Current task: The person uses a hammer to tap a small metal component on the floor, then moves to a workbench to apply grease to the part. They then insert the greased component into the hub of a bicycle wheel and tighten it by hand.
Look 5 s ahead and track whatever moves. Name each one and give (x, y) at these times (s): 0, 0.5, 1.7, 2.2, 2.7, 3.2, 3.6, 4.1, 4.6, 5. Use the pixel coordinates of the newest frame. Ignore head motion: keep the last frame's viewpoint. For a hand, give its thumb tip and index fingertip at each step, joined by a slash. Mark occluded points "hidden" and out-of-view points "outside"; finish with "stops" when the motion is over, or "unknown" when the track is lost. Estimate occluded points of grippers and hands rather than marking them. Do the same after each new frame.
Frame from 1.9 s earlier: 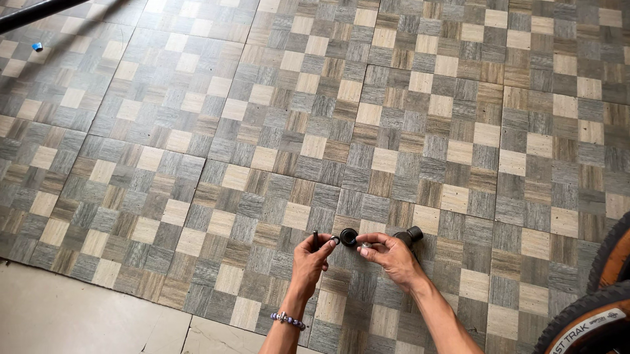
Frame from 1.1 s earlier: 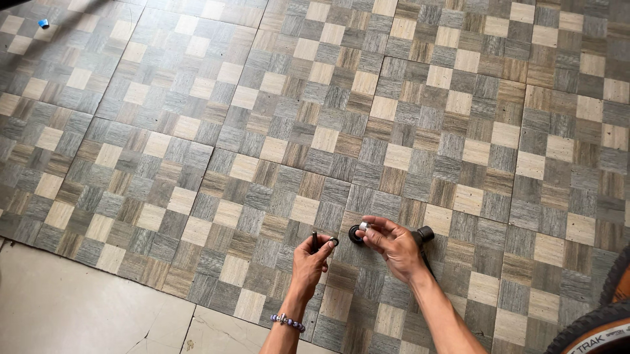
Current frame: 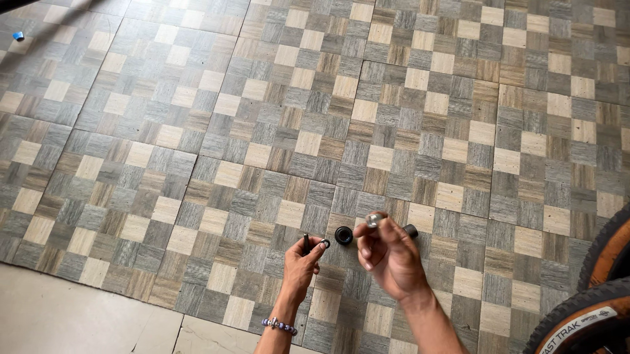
black freehub body: (344, 235) (344, 235) (344, 235) (344, 235) (344, 235) (352, 232) (352, 231) (347, 229) (349, 236) (361, 239)
hammer: (411, 232) (411, 232) (411, 232) (411, 232) (411, 232) (411, 232) (411, 232) (411, 232) (411, 232) (416, 256)
dark metal punch: (306, 243) (311, 243) (315, 241) (315, 242) (321, 239) (330, 227) (333, 230) (335, 225) (338, 227) (334, 223)
silver metal sleeve: (374, 220) (353, 234) hidden hidden hidden hidden hidden hidden hidden hidden
small dark bearing ring: (325, 243) (330, 244) (333, 242) (334, 243) (341, 241) (347, 232) (349, 231) (347, 228) hidden hidden
left hand: (324, 243)/(325, 244) (329, 244)/(329, 245) (332, 242)/(332, 243) (333, 243)/(332, 243) (340, 241)/(337, 239) (341, 229)/(341, 227) (344, 233)/(341, 232) (348, 231)/(341, 231) (347, 233)/(340, 234) (341, 233)/(345, 223)
right hand: (384, 228)/(366, 226) (354, 242)/(354, 230) (352, 249)/(353, 233) (349, 248)/(352, 235) (351, 247)/(356, 225) (356, 231)/(356, 228) (356, 230)/(357, 227) (355, 229)/(355, 227) (355, 234)/(357, 230) (409, 270)/(423, 255)

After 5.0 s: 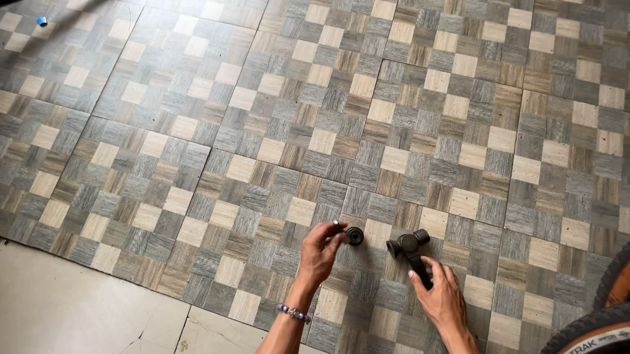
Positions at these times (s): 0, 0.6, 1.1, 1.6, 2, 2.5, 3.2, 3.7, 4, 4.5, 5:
hammer: (413, 258) (408, 255) (405, 253) (382, 254) (383, 249) (397, 247) (402, 250) (386, 252) (398, 248) (389, 250) (387, 264)
dark metal punch: (336, 225) (350, 233) (351, 236) (354, 236) (357, 236) (360, 236) (364, 238) (355, 234) (350, 231) (358, 237) (360, 237)
left hand: (342, 235)/(347, 226) (350, 234)/(354, 229) (351, 237)/(356, 231) (353, 240)/(356, 238) (357, 240)/(359, 235) (358, 241)/(363, 232) (359, 242)/(364, 234) (356, 245)/(357, 241) (349, 236)/(355, 230) (356, 239)/(362, 233) (353, 243)/(358, 236)
right hand: (412, 274)/(426, 259) (409, 276)/(420, 260) (409, 270)/(417, 259) (388, 275)/(393, 252) (390, 272)/(392, 253) (398, 273)/(402, 249) (406, 277)/(412, 251) (392, 278)/(395, 255) (401, 273)/(402, 254) (393, 275)/(398, 254) (394, 282)/(394, 257)

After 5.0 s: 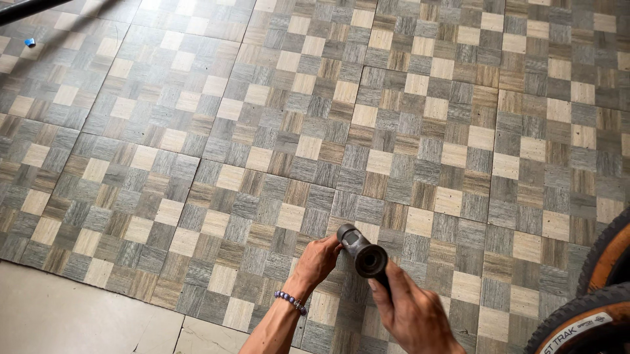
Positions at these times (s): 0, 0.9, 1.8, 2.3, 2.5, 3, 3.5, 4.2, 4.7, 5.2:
black freehub body: (344, 242) (344, 242) (344, 242) (344, 242) (344, 242) (374, 251) outside hidden hidden hidden
hammer: (369, 263) (375, 244) (365, 251) (373, 257) (388, 257) (458, 288) outside hidden hidden hidden
dark metal punch: (346, 239) (349, 240) (332, 236) (323, 235) (331, 241) (349, 259) outside hidden hidden hidden
left hand: (340, 245)/(345, 238) (343, 244)/(349, 237) (339, 245)/(345, 239) (329, 239)/(332, 235) (350, 257)/(334, 236) (373, 274)/(364, 249) outside unknown
right hand: (376, 280)/(377, 256) (380, 272)/(385, 248) (371, 275)/(377, 255) (379, 282)/(381, 265) (388, 281)/(392, 265) (461, 320)/(469, 302) outside unknown

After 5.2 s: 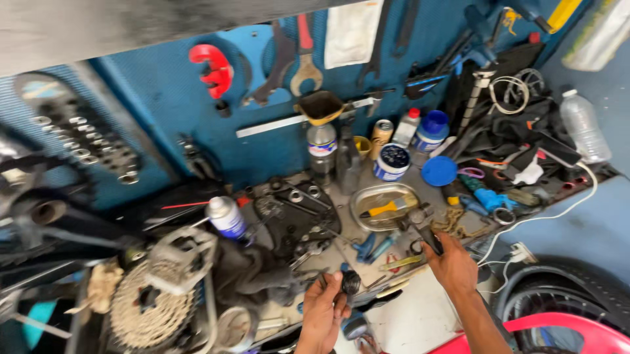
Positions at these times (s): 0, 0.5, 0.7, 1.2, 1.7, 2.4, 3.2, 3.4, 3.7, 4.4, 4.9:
black freehub body: (350, 282) (404, 214) (379, 210) (340, 218) (311, 231) (305, 240) (328, 251) (347, 249) (365, 238) (343, 246) (299, 262)
hammer: (425, 229) (445, 196) (436, 194) (434, 205) stops
dark metal punch: (322, 281) (371, 226) (349, 229) (316, 236) hidden hidden (312, 269) (303, 269) (324, 263) hidden hidden
left hand: (335, 272)/(333, 286) (392, 208)/(391, 219) (368, 207)/(370, 218) (328, 218)/(330, 228) (296, 231)/(302, 239) (292, 238)/(302, 236) (323, 251)/(320, 250) (310, 260)/(303, 254) (318, 266)/(323, 255) (333, 254)/(325, 239) (287, 270)/(295, 265)
right hand: (424, 244)/(435, 229) (446, 202)/(452, 199) (438, 198)/(439, 203) (383, 197)/(386, 178) (317, 238)/(310, 221) (315, 247)/(314, 226) (323, 265)/(319, 248) (341, 259)/(339, 240) (361, 247)/(360, 230) (355, 238)/(346, 243) (310, 269)/(302, 251)

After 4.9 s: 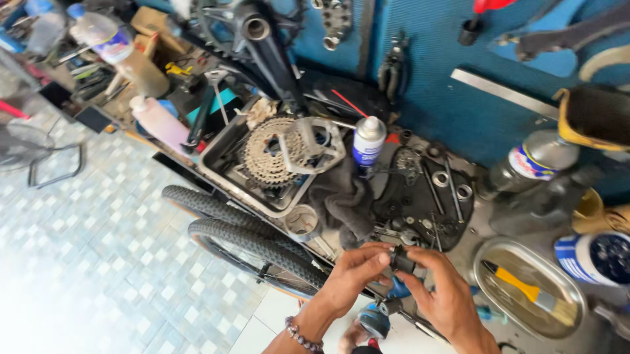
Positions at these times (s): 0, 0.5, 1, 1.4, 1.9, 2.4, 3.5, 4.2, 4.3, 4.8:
black freehub body: (402, 261) (366, 312) outside outside (458, 327) (450, 312) (471, 340) (453, 314) (449, 315) (422, 323)
left hand: (384, 258)/(395, 258) (355, 342)/(351, 309) (297, 342)/(322, 348) outside (445, 318)/(450, 318) (341, 273)/(340, 278) outside/(480, 328) (441, 325)/(459, 295) (438, 326)/(456, 295) (410, 330)/(430, 304)
right hand: (405, 276)/(415, 254) (394, 299)/(373, 311) outside outside (454, 345)/(474, 335) (442, 330)/(446, 299) (601, 294)/outside outside/(502, 333) outside/(473, 334) outside/(436, 340)

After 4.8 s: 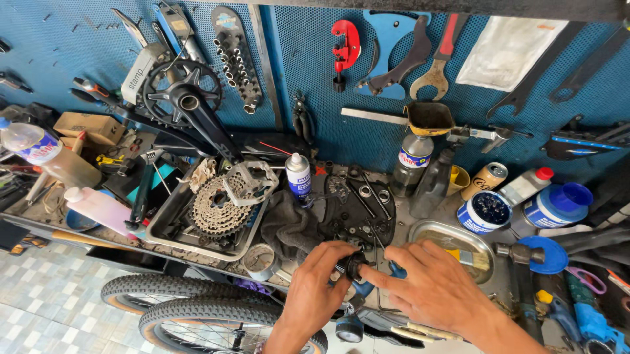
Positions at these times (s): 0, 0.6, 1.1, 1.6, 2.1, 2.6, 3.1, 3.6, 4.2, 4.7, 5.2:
black freehub body: (352, 265) (349, 259) (355, 259) (405, 276) (393, 254) (388, 248) (377, 241) (375, 237) (373, 237) (373, 239) (377, 255)
left hand: (348, 276)/(352, 249) (335, 268)/(343, 245) (360, 273)/(354, 243) (401, 288)/(399, 270) (380, 247)/(392, 244) (377, 241)/(388, 239) (369, 246)/(379, 228) (367, 247)/(372, 225) (372, 245)/(375, 224) (372, 252)/(374, 228) (373, 263)/(374, 242)
right hand: (391, 293)/(363, 271) (427, 291)/(364, 268) (449, 295)/(408, 258) (478, 236)/(501, 216) (489, 236)/(493, 198) (427, 269)/(402, 248) (430, 293)/(398, 249) (452, 278)/(402, 245) (420, 299)/(390, 252) (396, 300)/(384, 248) (445, 244)/(447, 220)

